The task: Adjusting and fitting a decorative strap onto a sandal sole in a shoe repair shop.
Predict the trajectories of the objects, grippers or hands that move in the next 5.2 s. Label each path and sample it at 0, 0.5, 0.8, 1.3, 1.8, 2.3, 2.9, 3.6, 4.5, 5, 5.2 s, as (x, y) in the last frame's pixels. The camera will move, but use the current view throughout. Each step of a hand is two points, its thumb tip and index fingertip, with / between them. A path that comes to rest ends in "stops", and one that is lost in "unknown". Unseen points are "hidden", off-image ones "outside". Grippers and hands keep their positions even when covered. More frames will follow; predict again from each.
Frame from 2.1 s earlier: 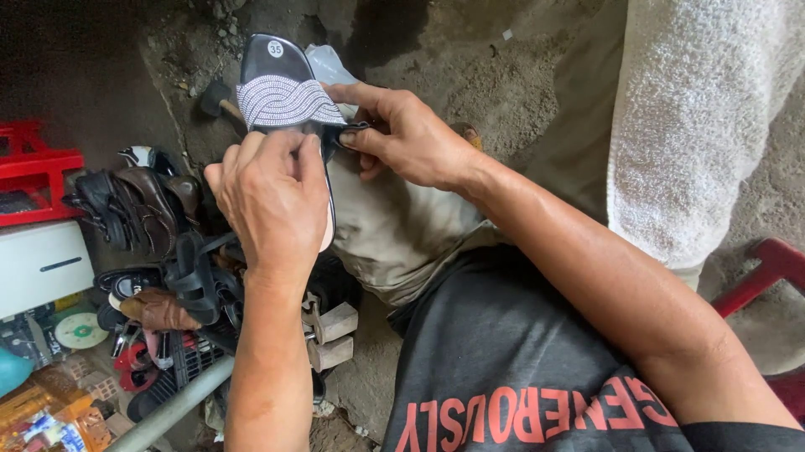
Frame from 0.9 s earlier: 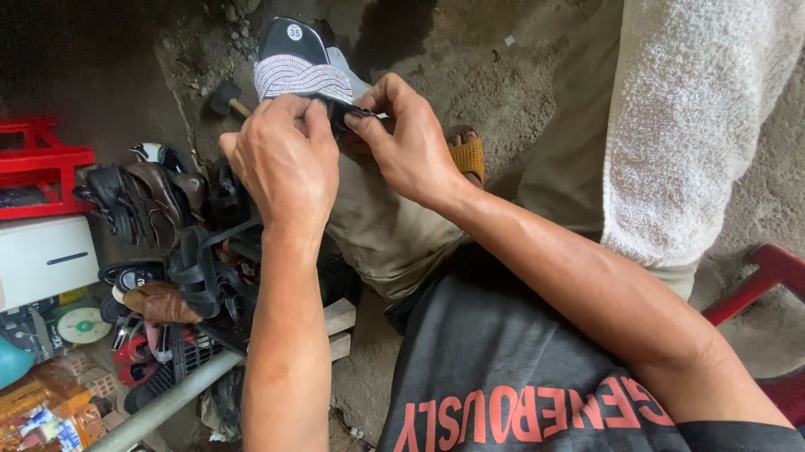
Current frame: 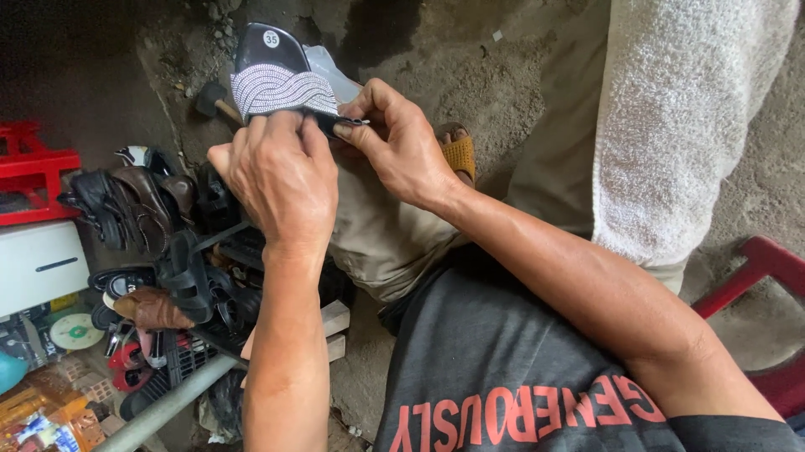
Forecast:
black sandal with rhinestone strap: (287, 109) (290, 107) (288, 104) (289, 105) (289, 114) (280, 162) (258, 138) (268, 114) stops
thin metal blade tool: hidden hidden hidden hidden (296, 136) (149, 65) (121, 54) (145, 25) (147, 27) (144, 20) (145, 19)
left hand: (308, 118)/(305, 140) (312, 127)/(305, 143) (304, 119)/(306, 138) (305, 123)/(302, 136) (289, 149)/(291, 152) (148, 85)/(155, 76) (131, 74)/(153, 64) (146, 36)/(167, 31) (151, 44)/(170, 34) (146, 38)/(171, 29) (151, 36)/(171, 30)
right hand: (338, 127)/(353, 123) (340, 129)/(354, 126) (341, 128)/(352, 125) (341, 129)/(357, 128) (342, 123)/(354, 121) (303, 135)/(302, 131) (289, 135)/(290, 117) (311, 83)/(313, 85) (311, 110)/(290, 83) (307, 115)/(293, 106) (315, 113)/(296, 108)

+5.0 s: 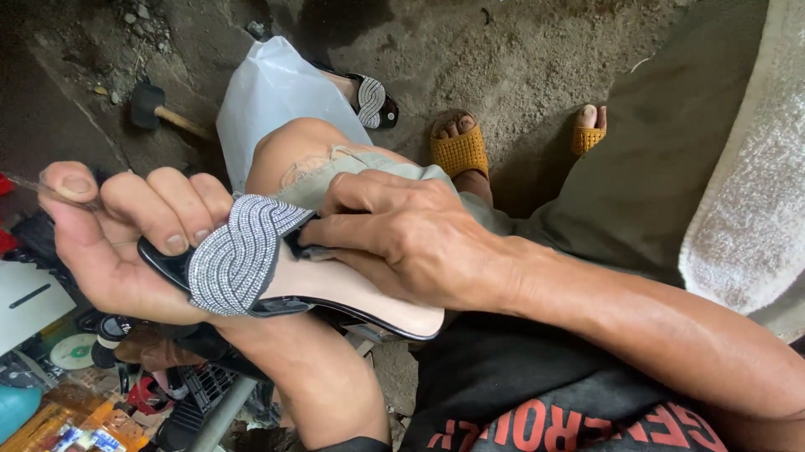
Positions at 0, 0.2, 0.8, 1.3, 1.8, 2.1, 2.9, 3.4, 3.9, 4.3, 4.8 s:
black sandal with rhinestone strap: (279, 266) (277, 262) (509, 269) (723, 291) (722, 283) (733, 285) (727, 255) (733, 250) (739, 256) (727, 261) (727, 260)
thin metal blade tool: (45, 191) (46, 177) (368, 154) outside (769, 277) (732, 342) hidden hidden hidden hidden hidden
left hand: (60, 213)/(95, 189) (65, 196)/(93, 179) (368, 181)/(377, 165) outside (646, 313)/(639, 297) (734, 345)/(694, 346) (747, 272)/(731, 263) (754, 262)/(726, 255) (749, 276)/(755, 251) (721, 298)/(722, 311) (738, 301)/(735, 310)
right hand: (326, 249)/(300, 230) (338, 248)/(308, 238) (560, 264)/(538, 244) (695, 281)/(714, 268) (797, 307)/(779, 291) (772, 297)/(768, 286) (796, 294)/(789, 275) (800, 289)/(789, 275) (767, 286)/(791, 275) (784, 293)/(774, 282) (747, 297)/(777, 273)

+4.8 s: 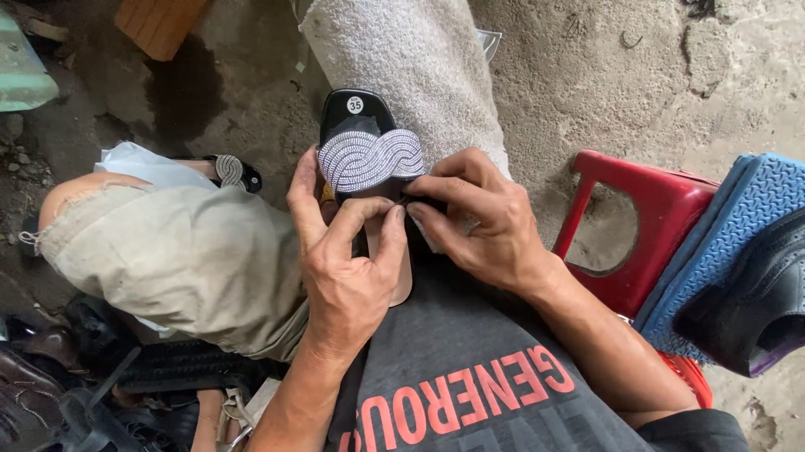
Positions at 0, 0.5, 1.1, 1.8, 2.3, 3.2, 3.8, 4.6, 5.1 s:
black sandal with rhinestone strap: (371, 185) (375, 182) (384, 176) (385, 177) (388, 177) (386, 183) (388, 181) (376, 196) (275, 252)
left hand: (392, 210)/(394, 218) (380, 201)/(377, 207) (396, 174)/(394, 202) (396, 178)/(393, 200) (399, 176)/(397, 186) (394, 186)/(389, 203) (406, 181)/(399, 189) (283, 119)/(287, 119) (140, 194)/(167, 211)
right hand: (412, 208)/(411, 183) (436, 192)/(423, 183) (441, 182)/(434, 175) (439, 186)/(434, 169) (437, 186)/(432, 170) (442, 189)/(432, 177) (441, 190)/(433, 178) (432, 197)/(420, 184) (312, 235)/(299, 221)

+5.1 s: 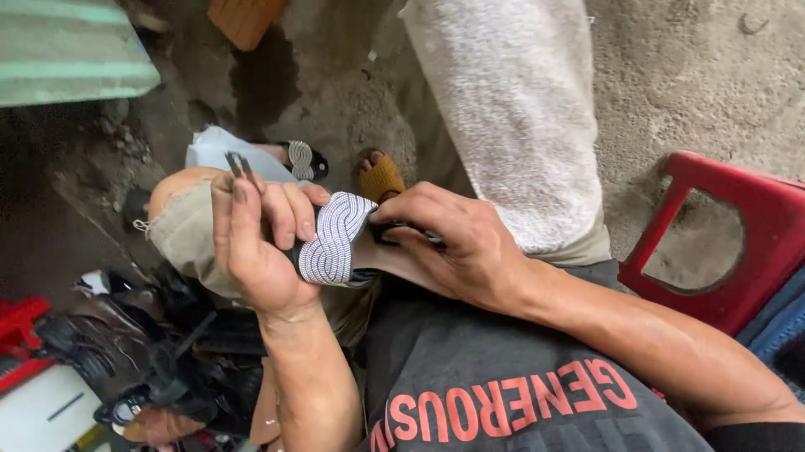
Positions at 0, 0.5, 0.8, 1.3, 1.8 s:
black sandal with rhinestone strap: (356, 247) (280, 299) (282, 315) (269, 333) (228, 381)
thin metal blade tool: (240, 169) (192, 231) (167, 262) (132, 307) (51, 402)
left hand: (243, 186)/(263, 202) (149, 265)/(168, 270) (164, 278)/(177, 279) (142, 322)/(158, 320) (77, 407)/(91, 387)
right hand: (391, 233)/(379, 218) (306, 268)/(289, 256) (303, 326)/(295, 312) (325, 355)/(280, 330) (280, 399)/(244, 380)

